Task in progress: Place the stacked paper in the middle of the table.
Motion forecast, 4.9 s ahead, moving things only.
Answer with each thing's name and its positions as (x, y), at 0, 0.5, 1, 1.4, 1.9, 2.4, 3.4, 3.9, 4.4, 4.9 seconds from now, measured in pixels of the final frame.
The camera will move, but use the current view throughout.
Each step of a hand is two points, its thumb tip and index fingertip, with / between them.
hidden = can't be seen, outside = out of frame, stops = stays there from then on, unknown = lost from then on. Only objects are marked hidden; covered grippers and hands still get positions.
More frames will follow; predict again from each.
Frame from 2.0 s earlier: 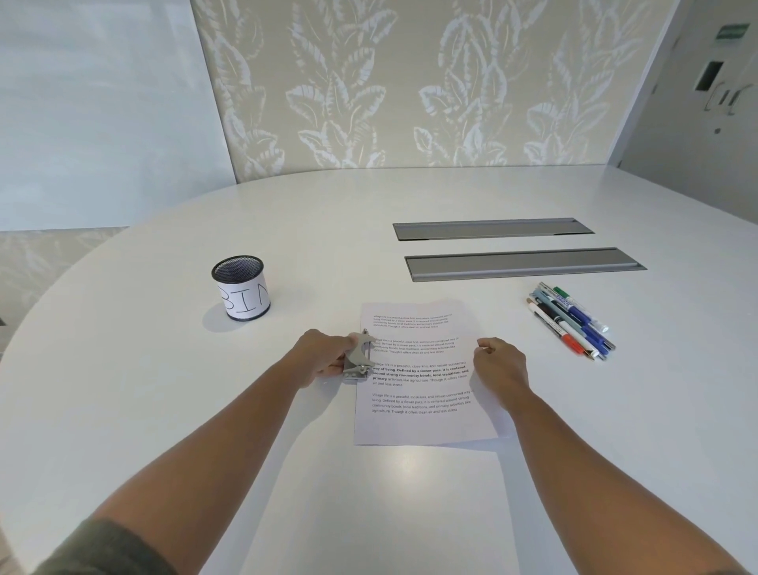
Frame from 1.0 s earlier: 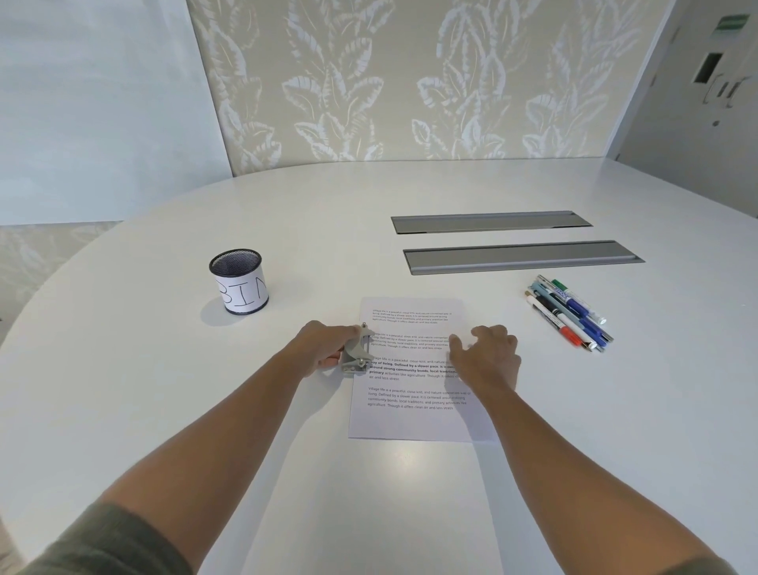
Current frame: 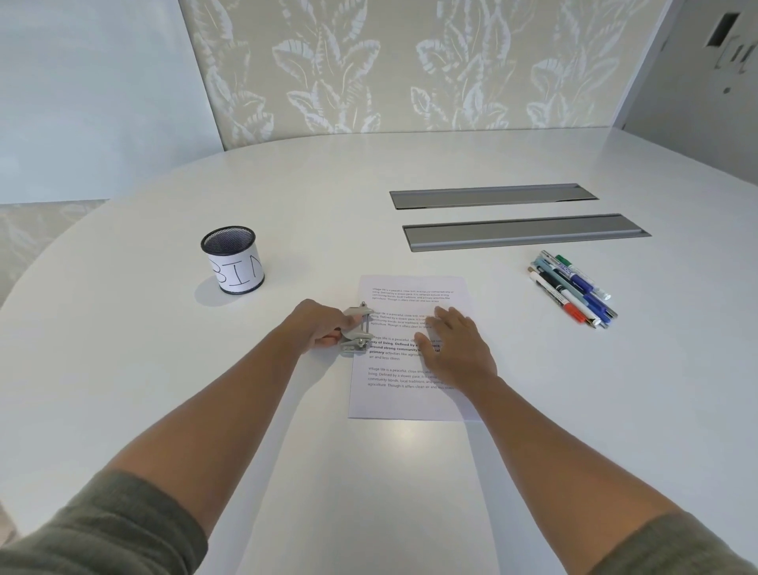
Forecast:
stack of printed paper: (415, 344) (415, 344) (415, 344) (415, 344) (415, 344) (415, 344) (450, 348) (455, 309) (449, 301) (486, 192)
left hand: (357, 325)/(346, 327) (358, 322)/(347, 324) (359, 326)/(345, 327) (363, 321)/(347, 327) (368, 339)/(344, 343) (359, 381)/(354, 374) (401, 354)/(406, 360) (393, 323)/(401, 333) (416, 278)/(412, 280) (431, 225)/(427, 221)
right hand: (421, 335)/(427, 320) (421, 335)/(427, 319) (421, 333)/(426, 318) (420, 334)/(425, 318) (422, 330)/(430, 317) (435, 341)/(442, 335) (469, 342)/(480, 332) (507, 305)/(522, 304) (505, 293)/(511, 283) (524, 228)/(539, 224)

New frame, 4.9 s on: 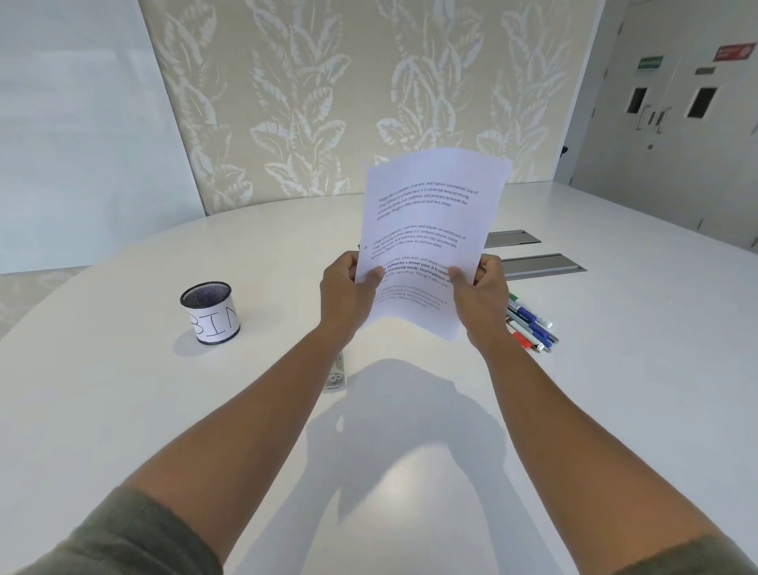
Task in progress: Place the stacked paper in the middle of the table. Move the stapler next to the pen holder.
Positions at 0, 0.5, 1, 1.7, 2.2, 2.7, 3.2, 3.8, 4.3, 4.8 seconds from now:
stack of printed paper: (424, 241) (412, 289) (397, 274) (361, 274) (344, 293) (334, 288) stops
left hand: (379, 269)/(375, 266) (371, 345)/(370, 332) (357, 331)/(366, 329) (325, 302)/(328, 300) (312, 312)/(315, 312) (317, 318)/(290, 310) (305, 326)/(297, 321) (304, 323)/(282, 313) (288, 333)/(292, 345) (313, 342)/(307, 368)
right hand: (456, 267)/(468, 264) (452, 360)/(458, 357) (450, 333)/(447, 321) (410, 314)/(406, 301) (392, 315)/(394, 303) (384, 323)/(384, 314) (377, 320)/(367, 313) (374, 321)/(379, 308) (373, 343)/(375, 339) (366, 365)/(371, 353)

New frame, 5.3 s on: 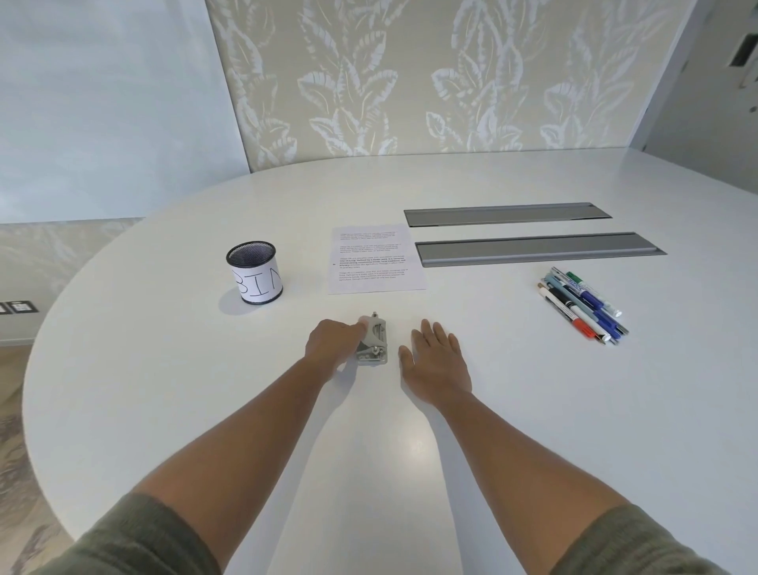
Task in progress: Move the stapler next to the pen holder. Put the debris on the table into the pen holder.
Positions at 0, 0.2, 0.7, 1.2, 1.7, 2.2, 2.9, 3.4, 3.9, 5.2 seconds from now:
metal stapler / hole punch: (371, 340) (371, 340) (339, 333) (270, 346) (255, 357) stops
tiny paper scrap: hidden hidden hidden (375, 325) (375, 325) (375, 325) (375, 325) (375, 325) (372, 326) (306, 257)
left hand: (363, 323)/(357, 344) (364, 322)/(357, 343) (328, 316)/(321, 332) (255, 331)/(251, 348) (241, 343)/(237, 361) (244, 344)/(234, 360) (372, 363)/(371, 357) (366, 361)/(369, 367) (359, 349)/(363, 355) (299, 254)/(302, 259)
right hand: (407, 347)/(416, 330) (407, 347)/(416, 330) (407, 347)/(416, 331) (408, 347)/(416, 333) (409, 347)/(415, 332) (408, 347)/(414, 337) (402, 344)/(407, 341) (386, 328)/(385, 327) (377, 324)/(374, 324) (306, 257)/(306, 263)

